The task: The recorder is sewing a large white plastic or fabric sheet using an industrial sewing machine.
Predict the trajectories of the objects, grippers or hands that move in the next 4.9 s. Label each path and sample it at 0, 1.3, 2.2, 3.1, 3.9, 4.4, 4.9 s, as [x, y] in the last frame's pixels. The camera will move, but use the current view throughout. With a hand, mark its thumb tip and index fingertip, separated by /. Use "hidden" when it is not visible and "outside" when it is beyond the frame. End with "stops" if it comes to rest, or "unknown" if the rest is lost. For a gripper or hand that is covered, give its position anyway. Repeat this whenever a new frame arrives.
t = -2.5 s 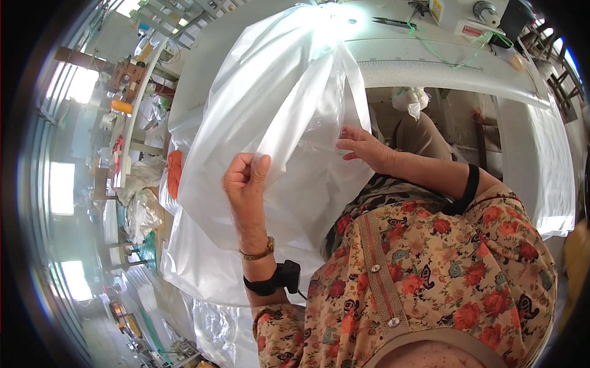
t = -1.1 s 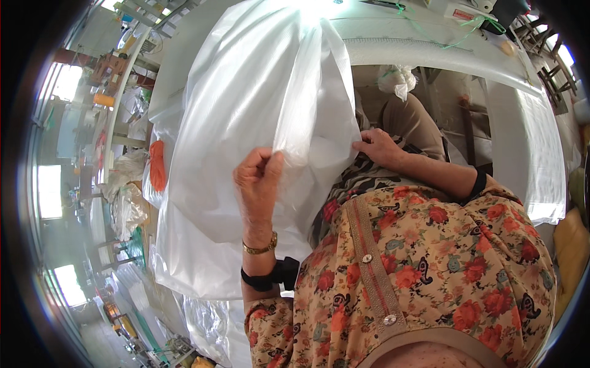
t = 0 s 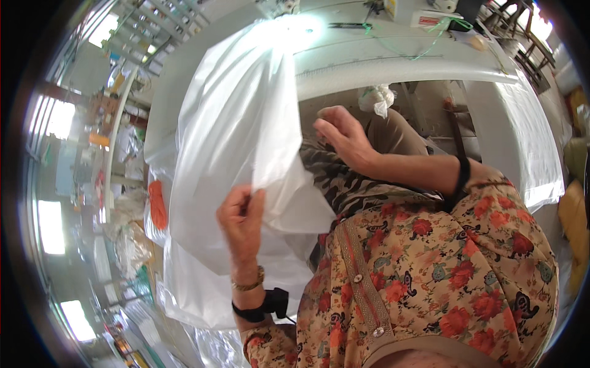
large white plastic sheet: [240, 166] [242, 180] [240, 150] [236, 145] [243, 155] [245, 151] [248, 153]
left hand: [259, 191]/[260, 196] [342, 194]/[337, 195] [329, 152]/[325, 153] [316, 120]/[312, 122] [310, 216]/[285, 202] [223, 288]/[211, 276] [282, 196]/[273, 190]
right hand: [317, 126]/[316, 125] [305, 53]/[303, 52] [303, 63]/[300, 61] [301, 74]/[300, 72] [336, 119]/[337, 101] [324, 131]/[324, 123] [353, 144]/[351, 142]

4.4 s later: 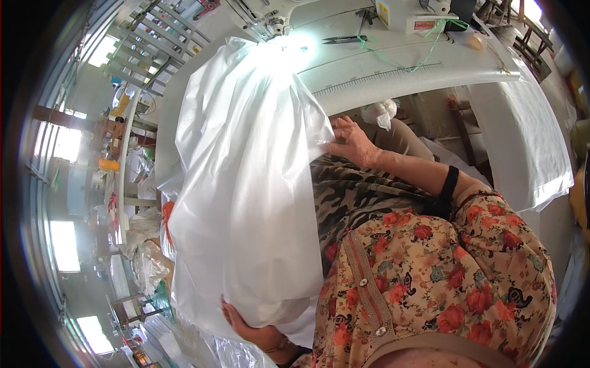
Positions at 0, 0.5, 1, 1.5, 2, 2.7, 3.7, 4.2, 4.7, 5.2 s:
large white plastic sheet: [251, 179] [255, 181] [248, 182] [248, 187] [251, 184] [267, 191] [258, 193] [260, 187] [257, 191] [263, 185]
left hand: [242, 307]/[229, 296] [290, 222]/[281, 217] [296, 208]/[290, 204] [217, 213]/[218, 192] [267, 211]/[265, 205] [320, 214]/[309, 203] [332, 191]/[321, 196] [274, 201]/[274, 208] [294, 198]/[296, 203] [323, 201]/[324, 210]
right hand: [327, 150]/[327, 141] [355, 163]/[353, 160] [358, 151]/[359, 143] [338, 141]/[342, 131] [368, 154]/[370, 155] [344, 177]/[340, 178] [352, 177]/[362, 182] [362, 176]/[371, 179] [347, 178]/[352, 187] [329, 230]/[332, 231]

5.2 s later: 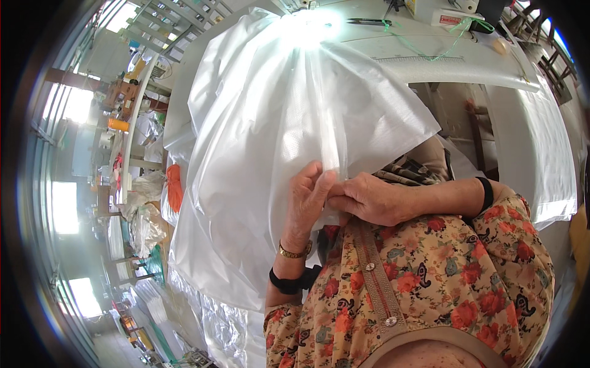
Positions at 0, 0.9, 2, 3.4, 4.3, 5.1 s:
large white plastic sheet: [272, 147] [263, 166] [244, 173] [258, 149] [251, 135] [241, 148]
left hand: [330, 171]/[330, 181] [323, 168]/[323, 176] [285, 163]/[286, 170] [360, 170]/[352, 183] [345, 142]/[338, 149] [347, 111]/[343, 112]
right hand: [331, 202]/[334, 204] [386, 151]/[381, 137] [342, 153]/[333, 133] [318, 42]/[316, 43] [322, 67]/[321, 66] [337, 78]/[338, 68]

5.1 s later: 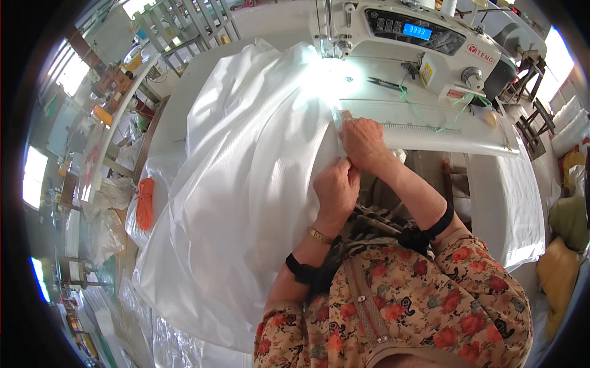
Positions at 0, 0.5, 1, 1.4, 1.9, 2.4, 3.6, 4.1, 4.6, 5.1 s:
large white plastic sheet: [240, 184] [241, 192] [260, 187] [267, 183] [260, 168] [243, 171] [243, 167] [240, 168] [235, 158] [222, 159]
left hand: [354, 167]/[350, 167] [345, 193]/[335, 181] [334, 246]/[332, 240] [340, 243]/[337, 242] [341, 142]/[343, 125] [326, 100]/[318, 99] [325, 97]/[317, 90] [302, 127]/[305, 109] [296, 107]/[297, 92] [296, 82]/[294, 71]
right hand: [347, 132]/[349, 122] [351, 143]/[351, 126] [348, 144]/[348, 126] [349, 154]/[348, 138] [345, 153]/[346, 148] [339, 148]/[343, 136] [344, 145]/[345, 141] [342, 150]/[342, 145] [334, 131]/[332, 129] [324, 103]/[323, 103]

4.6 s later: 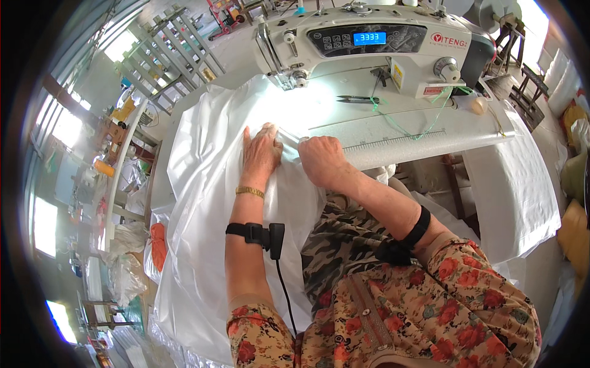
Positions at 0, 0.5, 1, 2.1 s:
large white plastic sheet: [226, 202] [216, 202] [222, 214] [230, 209]
left hand: [274, 141]/[273, 126] [271, 115]/[268, 103] [299, 136]/[293, 131] [301, 197]/[297, 194]
right hand: [313, 160]/[311, 157] [300, 131]/[300, 131] [305, 117]/[306, 116] [306, 134]/[299, 135]

